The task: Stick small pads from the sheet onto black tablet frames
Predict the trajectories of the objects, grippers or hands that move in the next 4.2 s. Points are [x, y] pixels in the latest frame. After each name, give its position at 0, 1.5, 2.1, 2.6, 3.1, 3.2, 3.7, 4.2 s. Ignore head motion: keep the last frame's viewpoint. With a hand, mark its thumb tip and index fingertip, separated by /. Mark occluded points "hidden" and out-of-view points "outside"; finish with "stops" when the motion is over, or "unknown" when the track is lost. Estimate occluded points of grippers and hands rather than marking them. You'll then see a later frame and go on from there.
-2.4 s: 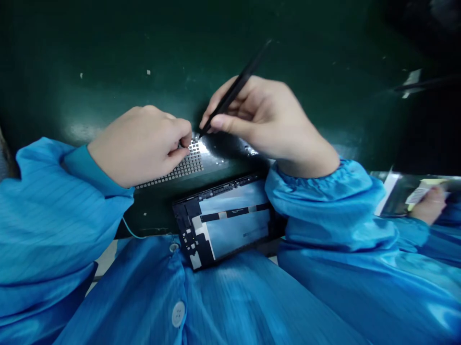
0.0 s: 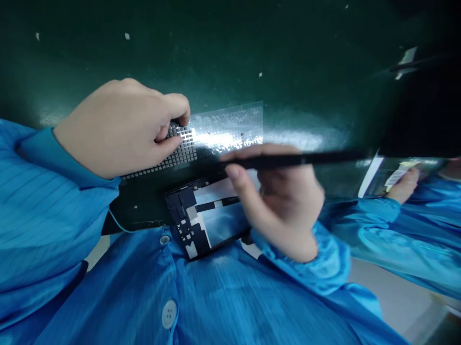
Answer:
black tablet frame: [215, 211] [215, 211] [215, 211] [215, 211] [215, 211] [215, 211] [215, 211] [233, 194]
black tweezers: [288, 160] [340, 147] [230, 85] [332, 169] [354, 164] [291, 103] [239, 90] [339, 237]
right hand: [220, 170]/[226, 157] [267, 154]/[275, 145] [193, 131]/[198, 122] [284, 164]/[291, 162] [273, 158]/[283, 147] [227, 142]/[232, 130] [205, 130]/[209, 120] [307, 225]/[314, 225]

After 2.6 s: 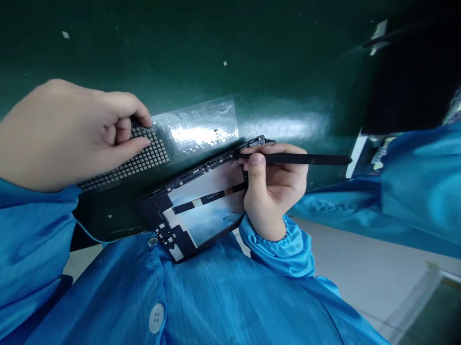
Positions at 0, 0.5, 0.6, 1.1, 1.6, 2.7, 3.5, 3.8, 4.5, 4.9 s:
black tablet frame: [207, 201] [207, 201] [207, 201] [207, 201] [217, 191] [268, 172] outside stops
black tweezers: [295, 159] [308, 153] [233, 97] [182, 87] [317, 225] hidden hidden outside hidden hidden
right hand: [251, 158]/[258, 155] [236, 153]/[243, 141] [179, 143]/[186, 129] [156, 133]/[164, 121] [288, 215]/[294, 215] unknown

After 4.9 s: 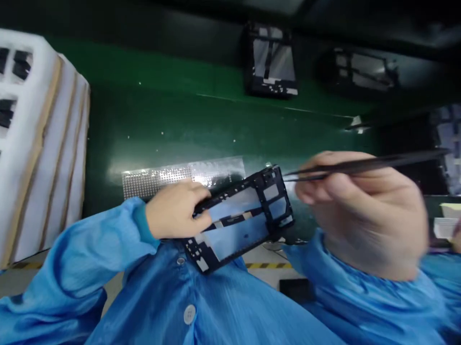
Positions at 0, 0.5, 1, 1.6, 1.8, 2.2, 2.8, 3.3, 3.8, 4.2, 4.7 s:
black tablet frame: [219, 145] [203, 222] stops
black tweezers: [364, 165] [205, 161] [219, 179] [219, 192] [204, 162] [203, 163] [223, 203] [206, 167] [240, 156] [257, 179] [207, 169]
right hand: [313, 173]/[316, 158] [191, 178]/[189, 173] [200, 191]/[198, 182] [196, 203]/[191, 191] [191, 178]/[191, 174] [187, 179]/[190, 175] [202, 209]/[199, 199] [189, 180]/[189, 178] [221, 166]/[219, 168] [233, 184]/[233, 178] [192, 184]/[191, 181]

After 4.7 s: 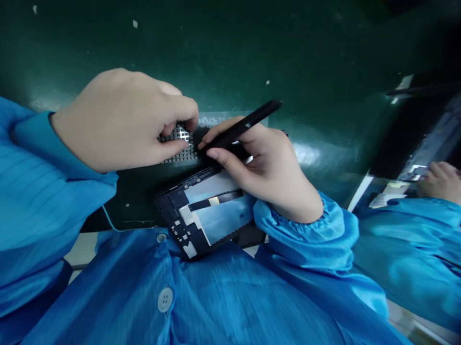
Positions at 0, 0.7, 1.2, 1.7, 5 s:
black tweezers: [240, 127] [340, 151] [342, 158] [244, 137] [321, 172]
left hand: [183, 132]/[175, 129] [199, 122]/[176, 126] [190, 129]/[180, 127] [192, 129]/[178, 128] unknown
right hand: [207, 151]/[202, 145] [292, 147]/[292, 143] [276, 155]/[279, 145] [209, 156]/[199, 152] [275, 163]/[277, 152]

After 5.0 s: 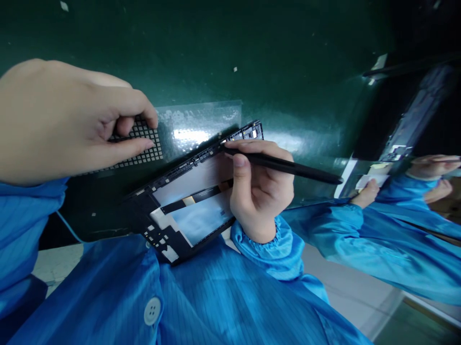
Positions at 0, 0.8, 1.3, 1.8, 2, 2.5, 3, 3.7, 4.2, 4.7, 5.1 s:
black tablet frame: [200, 195] [200, 195] [212, 191] outside outside outside outside outside hidden hidden hidden
black tablet frame: hidden hidden hidden hidden hidden outside [215, 205] [194, 202] stops
black tweezers: [282, 166] [292, 167] outside hidden hidden hidden outside [181, 55] [202, 202] [225, 164] [173, 65]
right hand: [241, 159]/[239, 148] [240, 160]/[240, 145] [220, 240]/[222, 230] unknown

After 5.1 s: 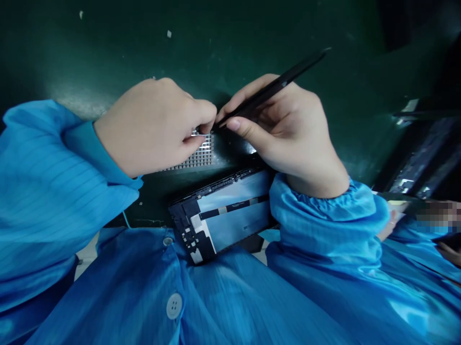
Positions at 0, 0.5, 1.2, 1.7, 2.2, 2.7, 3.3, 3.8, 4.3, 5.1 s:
black tablet frame: [225, 212] [225, 212] [225, 212] [225, 212] [225, 212] [225, 212] [225, 212] [225, 212] [225, 212] [273, 217]
black tweezers: [270, 90] [281, 200] [275, 100] [274, 92] [331, 179] [315, 107] [366, 105] [338, 181] [270, 107] [354, 237]
left hand: [194, 134]/[193, 137] [192, 132]/[195, 133] [199, 129]/[194, 129] [198, 129]/[194, 130] [211, 129]/[189, 127] [212, 130]/[191, 130] [208, 129]/[192, 131] [210, 130]/[191, 130] [200, 130]/[192, 132] [234, 222]/[211, 185]
right hand: [217, 127]/[223, 115] [242, 189]/[248, 185] [223, 141]/[230, 124] [232, 137]/[236, 118] [279, 172]/[292, 165] [249, 142]/[251, 133] [286, 129]/[287, 124] [284, 171]/[293, 166] [218, 142]/[233, 119] [318, 230]/[325, 227]

